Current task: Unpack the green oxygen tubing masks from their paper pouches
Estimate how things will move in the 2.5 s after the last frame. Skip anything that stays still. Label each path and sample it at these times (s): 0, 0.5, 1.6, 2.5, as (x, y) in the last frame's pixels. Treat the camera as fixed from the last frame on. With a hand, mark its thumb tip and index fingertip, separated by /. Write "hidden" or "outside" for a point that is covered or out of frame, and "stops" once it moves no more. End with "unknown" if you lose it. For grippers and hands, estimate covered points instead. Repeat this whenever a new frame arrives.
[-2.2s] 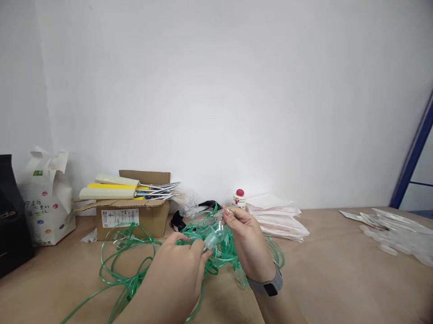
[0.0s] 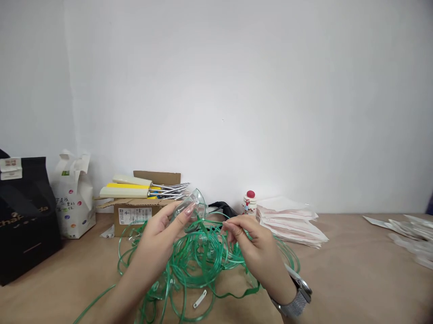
clear oxygen mask: (192, 207) (159, 195) (182, 204) (172, 199)
green elastic strap: (238, 293) (221, 239) (215, 272) (235, 267)
left hand: (194, 205)/(199, 199) (156, 189)/(162, 188) (178, 200)/(176, 189) (171, 194)/(173, 187)
right hand: (228, 221)/(224, 233) (265, 203)/(257, 209) (208, 258)/(218, 286) (226, 247)/(241, 275)

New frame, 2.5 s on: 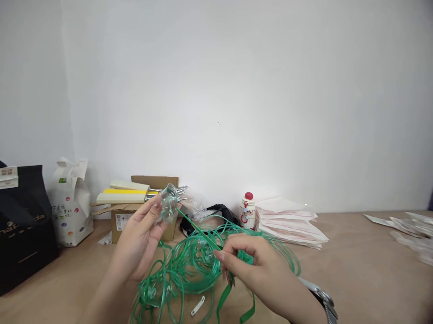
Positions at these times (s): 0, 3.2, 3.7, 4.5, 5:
clear oxygen mask: (168, 203) (209, 307) (209, 307) (202, 229) (196, 303)
green elastic strap: (227, 270) hidden outside (238, 256) (237, 264)

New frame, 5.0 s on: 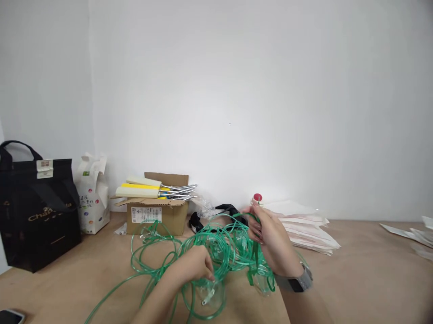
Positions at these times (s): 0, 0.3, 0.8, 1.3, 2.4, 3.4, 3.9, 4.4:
clear oxygen mask: (209, 293) (210, 296) (210, 296) (210, 296) (205, 293) hidden hidden (336, 294)
green elastic strap: hidden (236, 249) (229, 238) hidden hidden hidden outside outside
left hand: (217, 276)/(214, 270) (235, 247)/(230, 265) (208, 229)/(206, 247) (199, 209)/(202, 221) (190, 207)/(183, 190) (215, 226)/(195, 194) (185, 210)/(170, 183) (160, 216)/(163, 194)
right hand: (249, 201)/(243, 212) (236, 208)/(236, 219) (229, 213)/(229, 218) (216, 220)/(210, 215) (208, 305)/(201, 283) unknown

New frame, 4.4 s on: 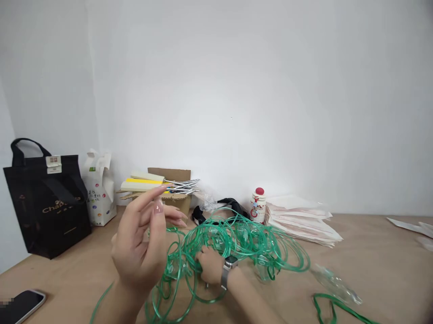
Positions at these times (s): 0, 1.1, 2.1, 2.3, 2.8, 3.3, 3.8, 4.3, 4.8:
coil of green oxygen tubing: hidden (225, 220) (244, 205) (254, 195) (233, 211) hidden (216, 227) (296, 315) outside
left hand: (162, 204)/(164, 184) (194, 199)/(187, 183) (237, 241)/(223, 246) (266, 291)/(264, 288) (203, 195)/(212, 197) (225, 218)/(218, 209) (214, 228)/(214, 240) (226, 267)/(226, 235) (208, 242)/(203, 221)

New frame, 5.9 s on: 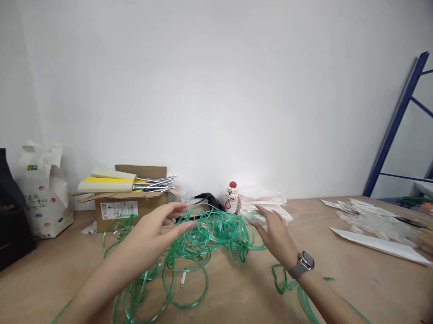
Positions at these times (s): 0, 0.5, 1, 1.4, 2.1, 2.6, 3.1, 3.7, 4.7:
clear oxygen mask: (256, 219) (171, 202) (172, 217) (173, 217) (172, 222) (174, 220) (172, 214) (166, 214) (187, 203)
metal nose clip: (267, 247) (232, 236) (185, 221) hidden hidden hidden hidden hidden (193, 204)
left hand: (193, 221)/(188, 206) (176, 199)/(172, 200) (181, 221)/(173, 222) (185, 209)/(170, 222) (179, 190)/(165, 212) (182, 191)/(168, 213) (178, 189)/(165, 209) (170, 187)/(164, 202) (177, 191)/(181, 198)
right hand: (255, 223)/(257, 210) (182, 218)/(185, 185) (183, 232)/(188, 217) (167, 251)/(184, 239) (168, 240)/(194, 241) (174, 233)/(191, 241) (171, 238)/(178, 253) (169, 240)/(180, 253) (202, 199)/(204, 216)

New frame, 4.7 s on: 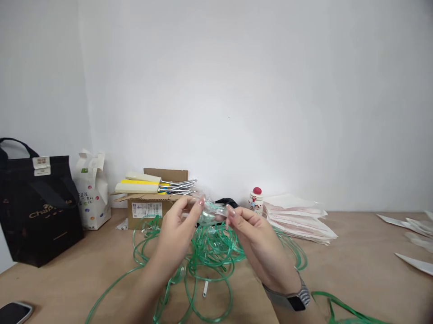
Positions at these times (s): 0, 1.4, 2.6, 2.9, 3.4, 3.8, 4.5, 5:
clear oxygen mask: (213, 212) (338, 299) (346, 296) stops
clear oxygen mask with green strap: hidden (265, 270) (224, 220) (227, 206) (230, 213) (232, 210) (236, 218) (247, 202)
loose green oxygen tubing: (292, 252) (292, 252) (256, 266) (266, 263) (290, 270) (293, 282) (263, 284) (270, 291)
metal nose clip: (220, 213) hidden (349, 317) stops
left hand: (203, 198)/(206, 205) (187, 195)/(187, 185) (222, 231)/(215, 209) (228, 215)/(222, 228) (240, 223)/(229, 240) (238, 219)/(232, 239) (245, 227)/(235, 248) (247, 235)/(236, 259)
right hand: (230, 208)/(232, 227) (335, 297)/(335, 308) (233, 210)/(234, 213) (235, 200)/(236, 199) (237, 197)/(238, 205) (242, 194)/(240, 202) (237, 199)/(239, 211) (260, 190)/(263, 192)

